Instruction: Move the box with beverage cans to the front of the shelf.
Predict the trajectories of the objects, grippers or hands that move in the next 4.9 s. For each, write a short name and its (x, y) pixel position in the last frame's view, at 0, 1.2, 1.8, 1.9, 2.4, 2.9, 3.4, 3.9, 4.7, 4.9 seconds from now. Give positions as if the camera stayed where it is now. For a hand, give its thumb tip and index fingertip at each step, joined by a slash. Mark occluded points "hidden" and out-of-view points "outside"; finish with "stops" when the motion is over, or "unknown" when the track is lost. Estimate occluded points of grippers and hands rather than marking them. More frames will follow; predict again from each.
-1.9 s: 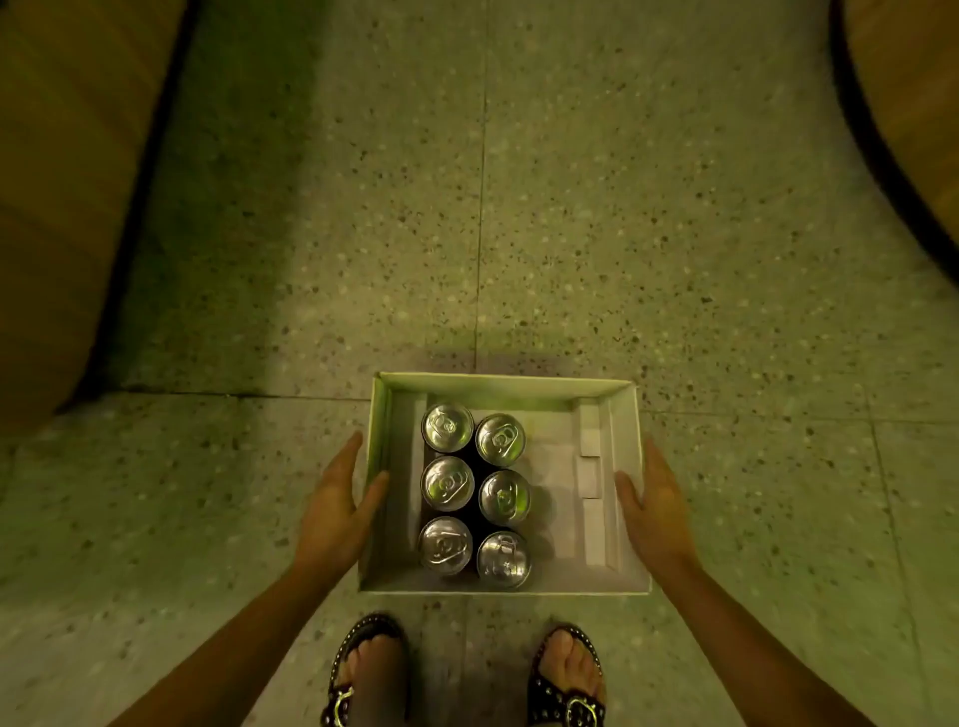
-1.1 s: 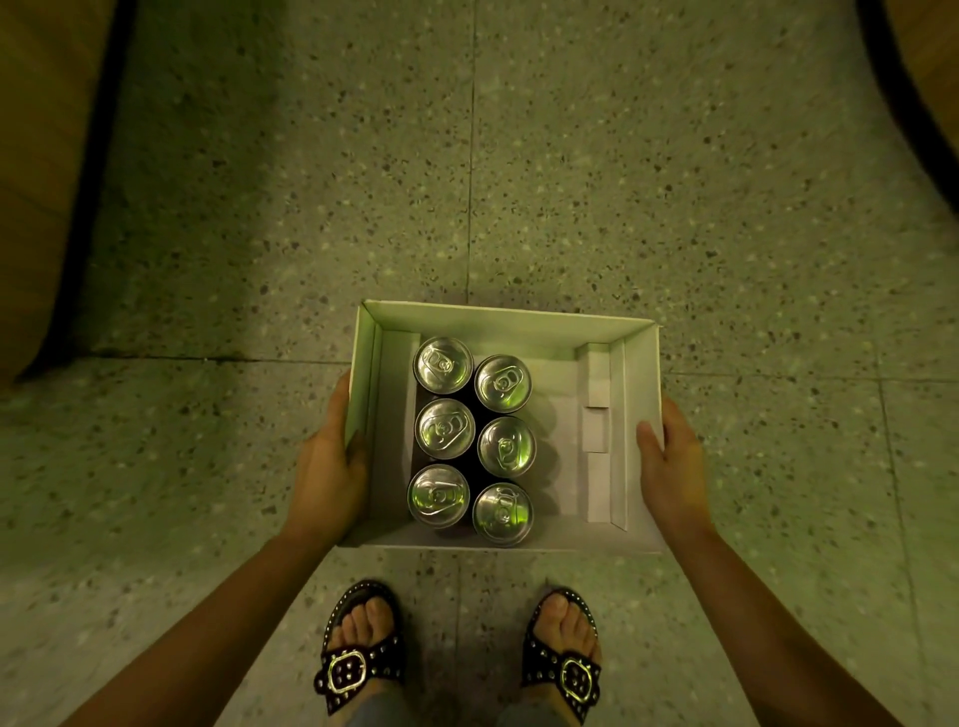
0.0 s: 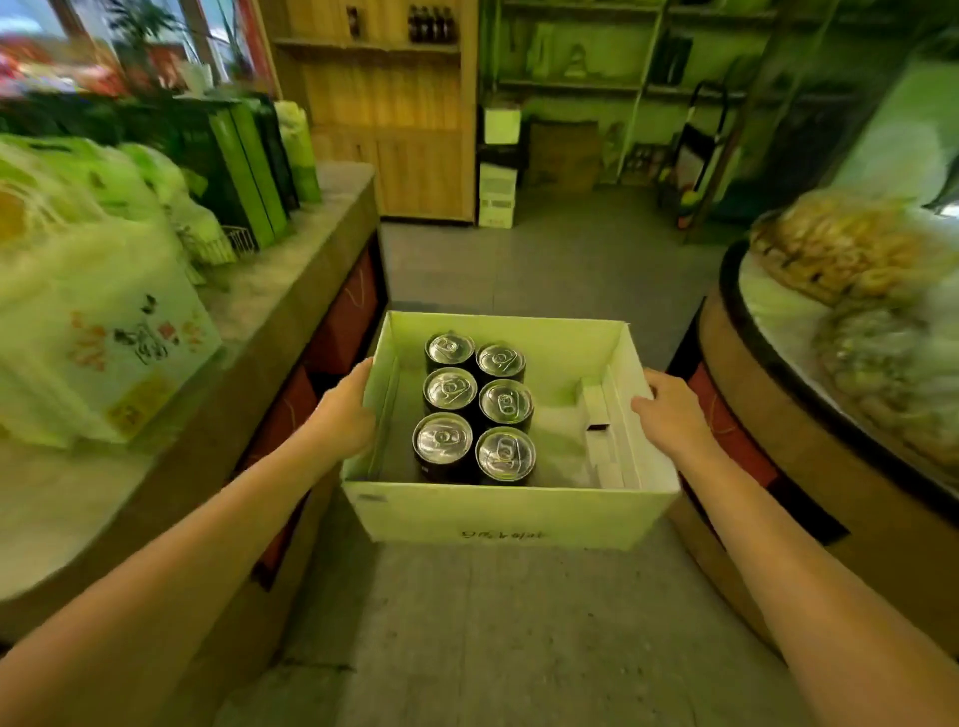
white cardboard box: (509, 432) (491, 189) (492, 108) (484, 101) (449, 79) (409, 61) (355, 63) (331, 63) (337, 104) (339, 130)
black Pepsi can: (450, 354) (456, 143) (461, 77) (455, 73) (426, 56) (382, 47) (327, 50) (311, 54) (329, 100) (332, 127)
black Pepsi can: (501, 364) (488, 149) (484, 77) (476, 73) (444, 57) (397, 45) (343, 48) (323, 53) (339, 103) (341, 130)
black Pepsi can: (450, 393) (455, 153) (464, 81) (458, 77) (429, 58) (389, 49) (335, 51) (314, 54) (325, 100) (328, 127)
black Pepsi can: (505, 405) (488, 160) (487, 83) (480, 78) (446, 60) (404, 48) (349, 51) (327, 54) (333, 100) (336, 126)
black Pepsi can: (442, 447) (449, 174) (463, 94) (457, 89) (428, 69) (392, 60) (339, 64) (316, 66) (322, 109) (325, 135)
black Pepsi can: (505, 456) (483, 170) (488, 85) (481, 80) (446, 60) (409, 48) (355, 51) (328, 52) (325, 92) (328, 119)
left hand: (377, 409)/(387, 357) (407, 166)/(407, 139) (432, 93)/(429, 77) (428, 90)/(426, 76) (404, 64)/(401, 54) (371, 57)/(366, 50) (317, 56)/(312, 49) (298, 62)/(293, 53) (311, 108)/(314, 101) (315, 133)/(319, 127)
right hand: (640, 394)/(619, 378) (571, 163)/(565, 164) (542, 83)/(536, 85) (532, 79)/(527, 83) (485, 66)/(480, 66) (433, 46)/(429, 47) (375, 49)/(373, 50) (354, 54)/(353, 55) (361, 103)/(364, 103) (362, 130)/(365, 131)

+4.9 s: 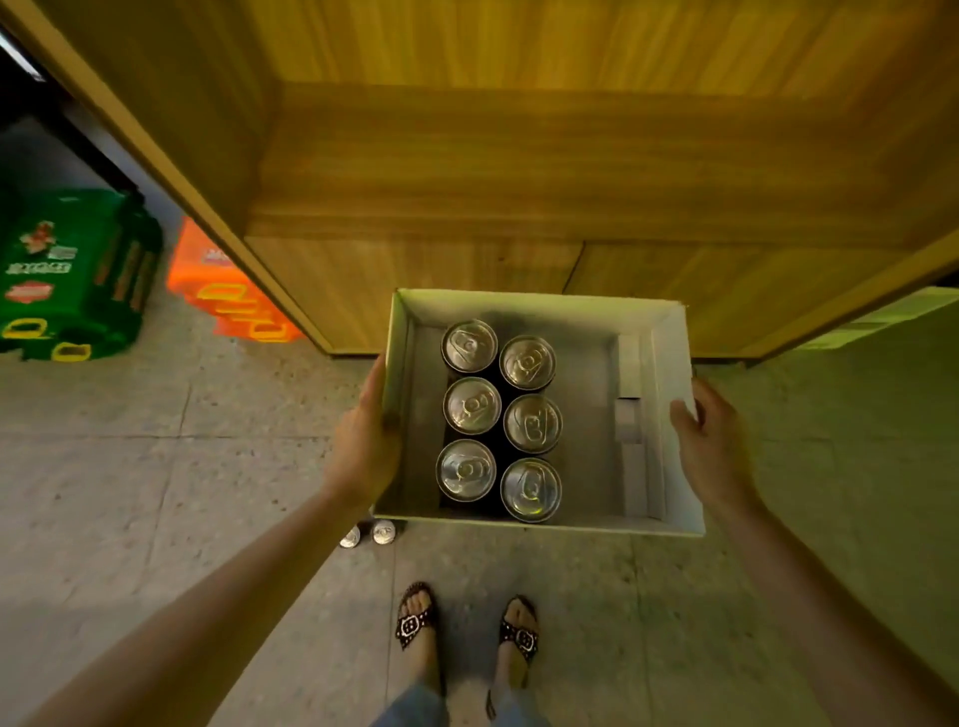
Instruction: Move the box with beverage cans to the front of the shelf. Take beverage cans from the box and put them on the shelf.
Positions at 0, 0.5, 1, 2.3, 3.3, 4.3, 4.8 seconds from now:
white cardboard box: (539, 412) (500, 468) (489, 476) stops
black Pepsi can: (470, 349) (461, 432) (458, 446) (457, 438) (454, 347) hidden outside
black Pepsi can: (527, 364) (493, 440) (482, 453) (482, 441) (508, 351) hidden outside
black Pepsi can: (472, 406) (463, 467) stops
black Pepsi can: (532, 423) (494, 475) (484, 482) stops
black Pepsi can: (466, 471) (461, 502) stops
black Pepsi can: (530, 490) (496, 515) (486, 508) stops
left hand: (392, 413)/(391, 348) (415, 474)/(413, 437) (426, 479)/(426, 451) (457, 455)/(459, 427) (468, 351)/(459, 297) unknown
right hand: (671, 397)/(667, 372) (572, 461)/(572, 446) (545, 468)/(544, 460) (474, 458)/(479, 430) (489, 349)/(511, 303) unknown

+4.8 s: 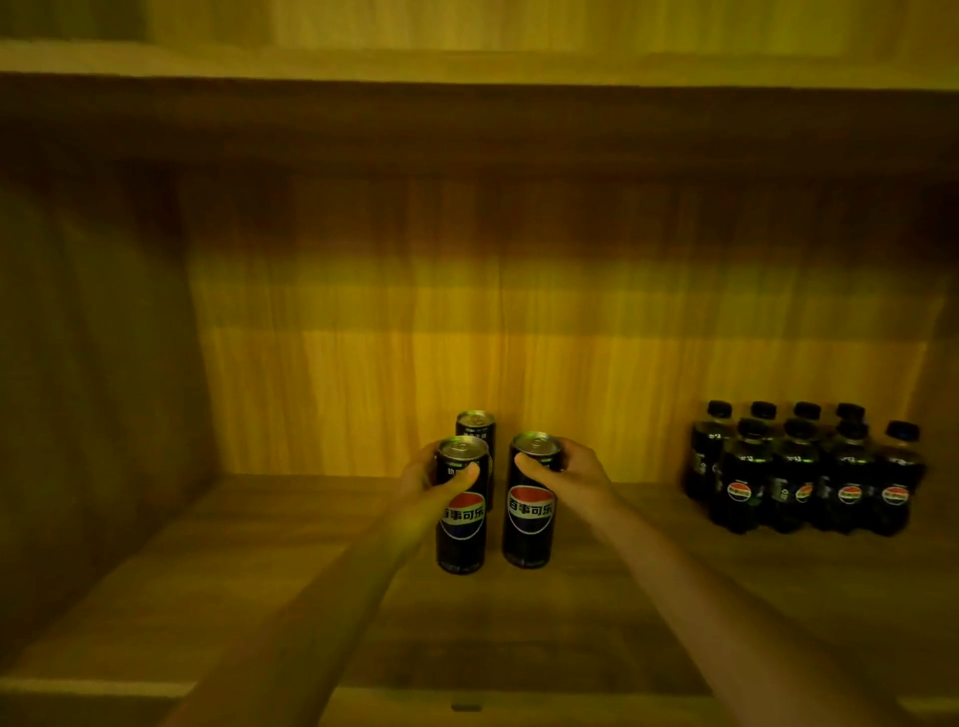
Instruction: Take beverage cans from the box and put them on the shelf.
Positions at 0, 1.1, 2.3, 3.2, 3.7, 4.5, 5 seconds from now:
black Pepsi can: (462, 504) (473, 467) stops
black Pepsi can: (530, 501) (519, 467) stops
left hand: (480, 466)/(465, 436) (463, 468)/(413, 429) outside outside outside outside unknown
right hand: (512, 461)/(524, 444) (524, 462)/(559, 423) outside outside outside outside outside

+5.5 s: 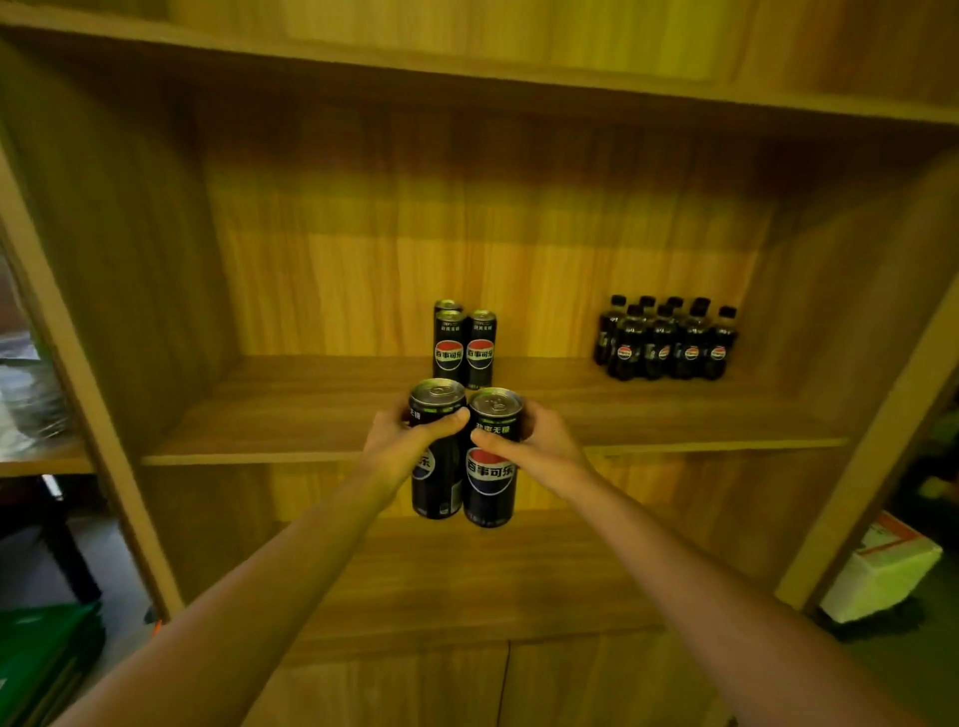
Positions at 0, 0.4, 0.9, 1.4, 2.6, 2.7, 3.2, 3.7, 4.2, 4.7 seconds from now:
black Pepsi can: (437, 448) (459, 387) (461, 374) (455, 375) (452, 366) (452, 367) (451, 356) stops
black Pepsi can: (491, 457) (497, 388) (494, 380) (493, 386) (486, 372) (487, 372) (487, 355) stops
left hand: (472, 410)/(449, 390) (481, 363)/(457, 352) (480, 365)/(461, 351) (466, 430)/(441, 402) (460, 401)/(426, 387) (461, 400)/(426, 386) (459, 400)/(415, 381) (428, 418)/(395, 371) (343, 594)/(316, 512) outside
right hand: (471, 431)/(489, 396) (477, 377)/(489, 355) (479, 373)/(492, 349) (481, 431)/(496, 407) (474, 407)/(489, 399) (475, 407)/(489, 396) (478, 404)/(509, 382) (457, 408)/(466, 364) (406, 581)/(423, 511) outside

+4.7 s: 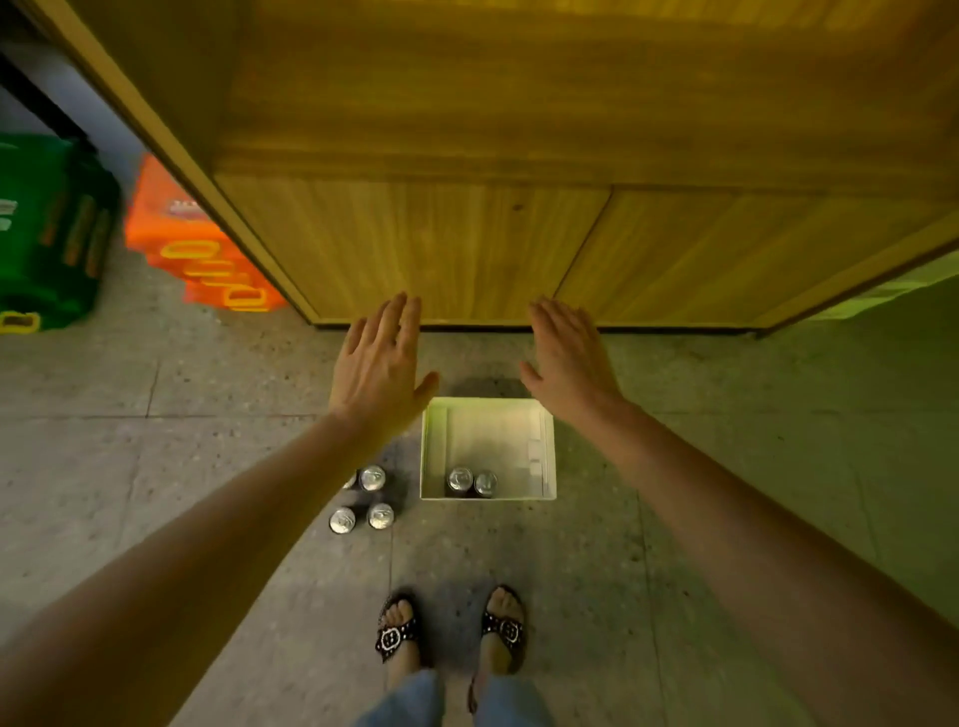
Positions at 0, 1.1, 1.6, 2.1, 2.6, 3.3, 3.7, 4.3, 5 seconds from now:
black Pepsi can: (460, 480) (463, 462) (463, 449) (450, 300) hidden hidden hidden hidden hidden
black Pepsi can: (484, 484) (487, 466) (490, 452) (533, 312) hidden hidden hidden outside outside
left hand: (440, 371)/(413, 292) (470, 464)/(467, 437) (477, 448)/(470, 422) (502, 271)/(473, 206) unknown
right hand: (518, 356)/(533, 295) (487, 466)/(490, 440) (485, 440)/(491, 423) (518, 271)/(530, 226) unknown

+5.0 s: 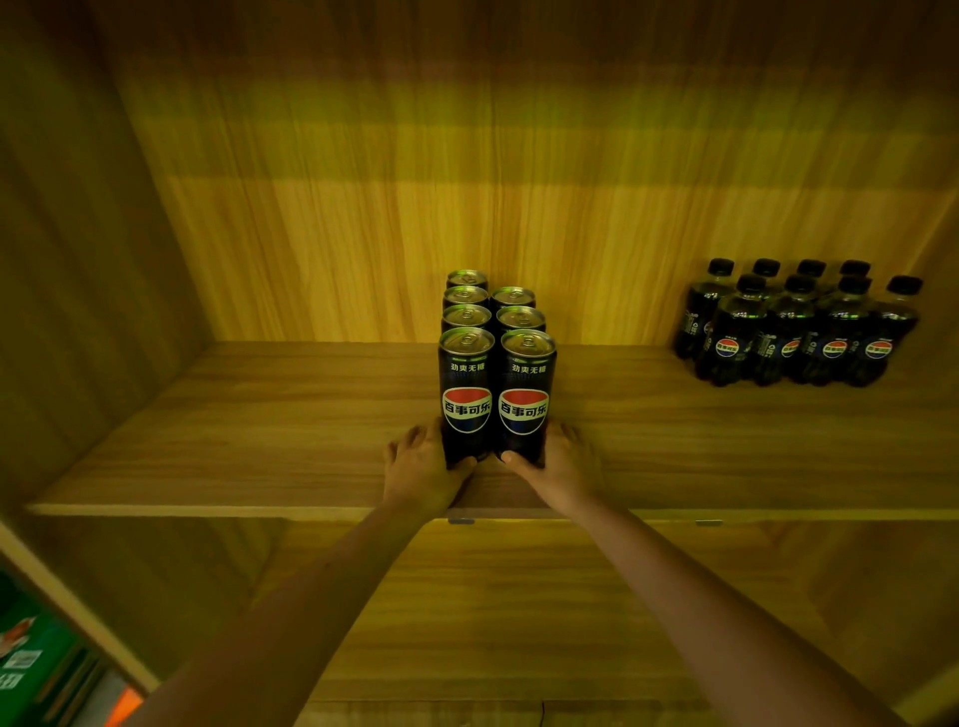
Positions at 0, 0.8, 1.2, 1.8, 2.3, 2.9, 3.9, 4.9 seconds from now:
black Pepsi can: (466, 397) (448, 414) stops
black Pepsi can: outside outside outside outside outside outside outside (235, 429)
black Pepsi can: outside outside outside outside outside outside outside (283, 444)
left hand: (471, 453)/(440, 410) (314, 449)/(271, 355) (109, 568)/(88, 448) outside outside outside outside (264, 403)/(242, 359)
right hand: (501, 452)/(535, 421) (384, 416)/(383, 328) (235, 518)/(270, 410) outside outside outside outside (258, 392)/(307, 360)

